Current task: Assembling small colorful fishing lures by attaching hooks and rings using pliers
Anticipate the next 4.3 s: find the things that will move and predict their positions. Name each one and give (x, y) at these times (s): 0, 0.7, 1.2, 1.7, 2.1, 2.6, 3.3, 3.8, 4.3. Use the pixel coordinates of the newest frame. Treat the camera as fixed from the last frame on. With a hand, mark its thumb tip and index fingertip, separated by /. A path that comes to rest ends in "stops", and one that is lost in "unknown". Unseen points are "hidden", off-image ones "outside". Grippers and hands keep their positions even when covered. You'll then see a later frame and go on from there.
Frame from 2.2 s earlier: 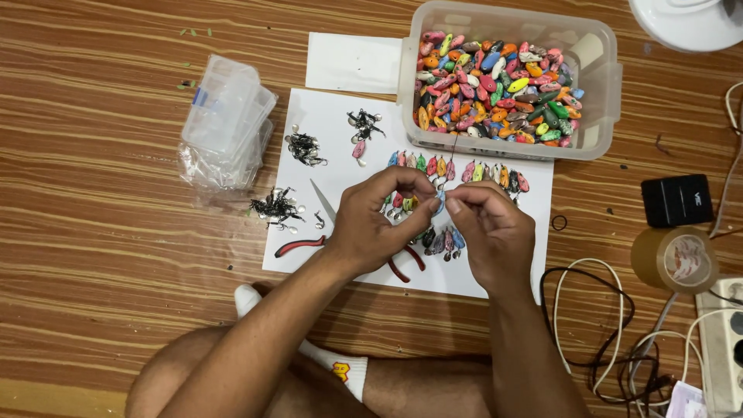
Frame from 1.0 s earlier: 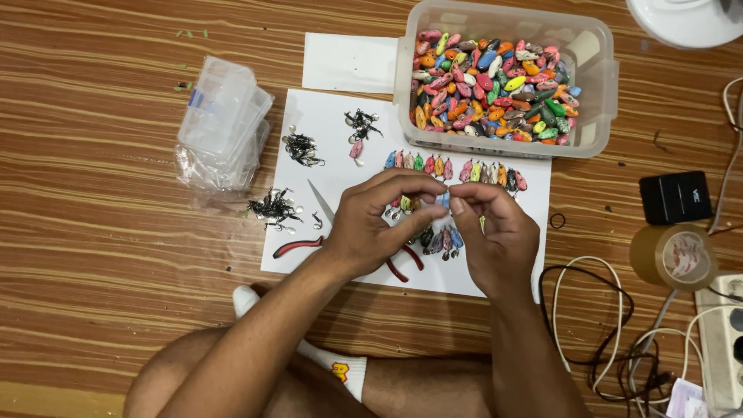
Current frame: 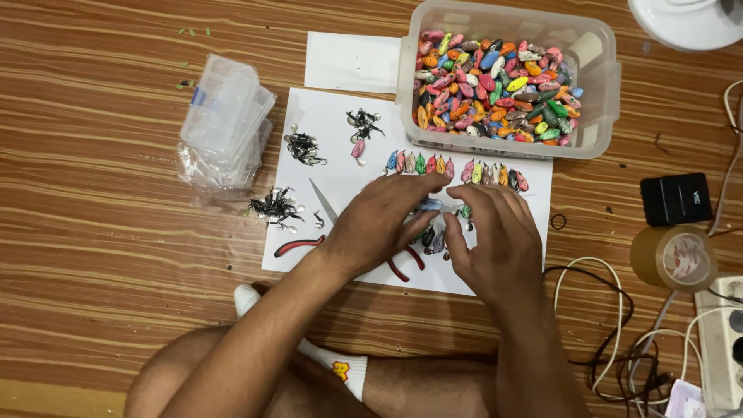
blue fishing lure: (430, 206) (433, 210) (439, 208) (427, 211) (431, 217) (430, 219) (454, 220) (454, 204) (459, 206)
left hand: (433, 209)/(446, 176) (432, 211)/(446, 188) (440, 213)/(447, 197) (439, 212)/(438, 206) (441, 226)/(440, 217) (441, 229)/(440, 221) (440, 214)/(436, 214) (431, 203)/(435, 192) (427, 199)/(442, 184)
right hand: (452, 212)/(453, 187) (451, 211)/(454, 199) (453, 210)/(455, 201) (460, 212)/(455, 206) (460, 214)/(460, 216) (458, 218)/(457, 220) (446, 227)/(439, 201) (461, 211)/(455, 195) (462, 214)/(461, 198)

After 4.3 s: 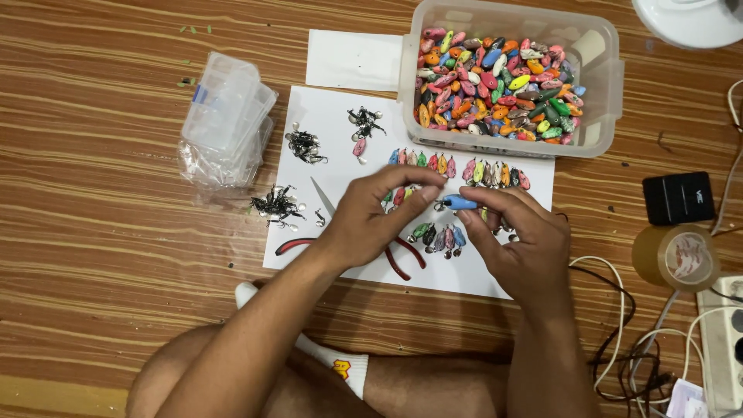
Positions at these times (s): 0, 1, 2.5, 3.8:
blue fishing lure: (460, 203) (461, 200) (457, 212) (453, 217)
left hand: (428, 196)/(442, 181) (435, 200)/(442, 196) (452, 214)/(465, 198) (447, 209)/(458, 202)
right hand: (463, 211)/(462, 195) (483, 202)/(484, 197) (472, 210)/(471, 201) (474, 202)/(472, 196)

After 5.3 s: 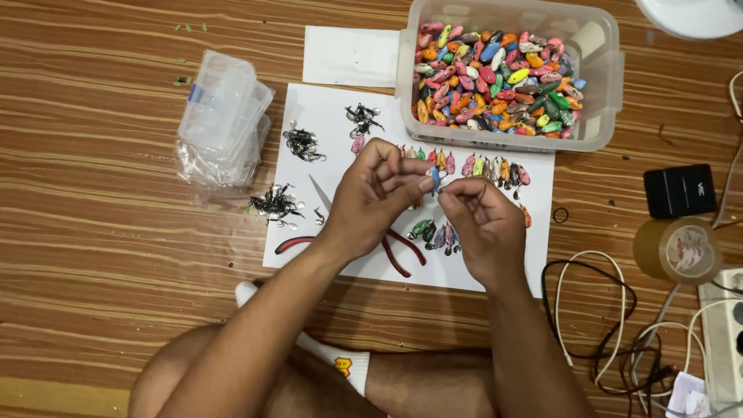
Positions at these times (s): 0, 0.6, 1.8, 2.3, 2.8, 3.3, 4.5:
blue fishing lure: (434, 179) (441, 204) (440, 197) (440, 200) (443, 200) (444, 204) (409, 165)
left hand: (427, 183)/(401, 169) (431, 198)/(441, 185) (434, 205)/(446, 184) (434, 210)/(449, 186) (429, 198)/(445, 174) (429, 200)/(443, 182) (419, 184)/(415, 145)
right hand: (447, 202)/(444, 197) (460, 205)/(455, 199) (459, 211)/(462, 198) (452, 216)/(462, 202) (441, 222)/(458, 213) (447, 223)/(464, 217) (372, 220)/(372, 202)

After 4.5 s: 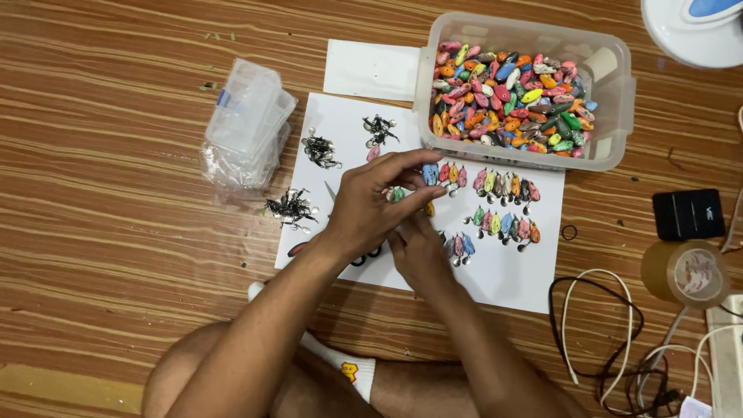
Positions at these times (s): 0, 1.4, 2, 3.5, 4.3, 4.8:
blue fishing lure: (430, 174) (434, 181) (439, 193) (444, 208) (443, 211) (447, 215)
red-handled pliers: hidden (487, 224) (512, 221) (496, 236) stops
left hand: (438, 193)/(436, 155) (442, 202)/(447, 172) (445, 214)/(454, 184) (443, 224)/(452, 209) (445, 224)/(450, 211) (447, 229)/(452, 216)
right hand: (388, 228)/(388, 210) (504, 218)/(477, 236) (506, 233)/(507, 225) (504, 242)/(494, 225) (508, 241)/(498, 225) (510, 245)/(515, 235)

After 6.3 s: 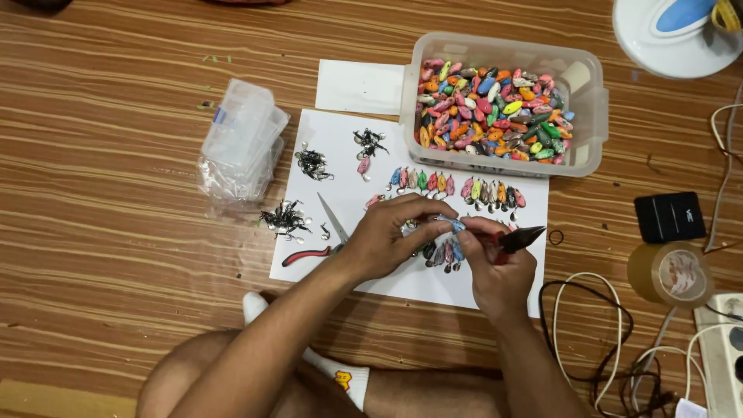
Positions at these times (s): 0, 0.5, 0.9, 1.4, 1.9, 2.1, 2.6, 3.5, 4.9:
blue fishing lure: (454, 225) (454, 228) (451, 229) (451, 231) (450, 235) (445, 225) (435, 223) (430, 229) (424, 217)
red-handled pliers: (510, 243) (511, 247) (508, 251) (503, 257) (500, 258) (498, 249) (488, 247) (483, 250) (473, 239)
left hand: (446, 229)/(454, 212) (443, 229)/(453, 216) (442, 231)/(454, 216) (440, 233)/(457, 213) (438, 229)/(458, 217) (436, 233)/(453, 211) (435, 239)/(447, 216) (434, 240)/(436, 224) (429, 226)/(430, 212)
right hand: (461, 236)/(465, 225) (455, 238)/(463, 227) (452, 239)/(463, 230) (449, 248)/(464, 243) (444, 252)/(465, 252) (449, 247)/(465, 245) (488, 259)/(484, 245) (490, 258)/(482, 249) (477, 244)/(480, 240)

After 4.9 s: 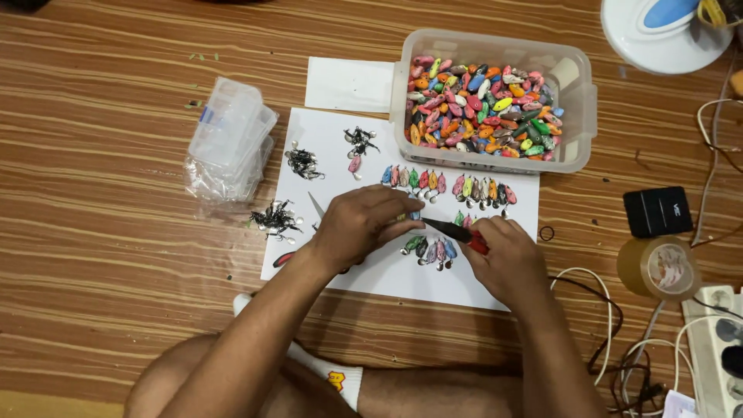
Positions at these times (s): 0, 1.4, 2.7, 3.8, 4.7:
blue fishing lure: (414, 212) (444, 230) (444, 240) (434, 218) (427, 206)
red-handled pliers: (463, 235) (505, 261) (496, 268) hidden (473, 218)
left hand: (419, 222)/(420, 208) (436, 236)/(448, 221) (432, 233)/(451, 224) (420, 216)/(431, 198) (425, 230)/(427, 168)
right hand: (467, 239)/(470, 235) (447, 246)/(457, 234) (437, 253)/(459, 237) (434, 253)/(445, 225) (456, 236)/(449, 219)

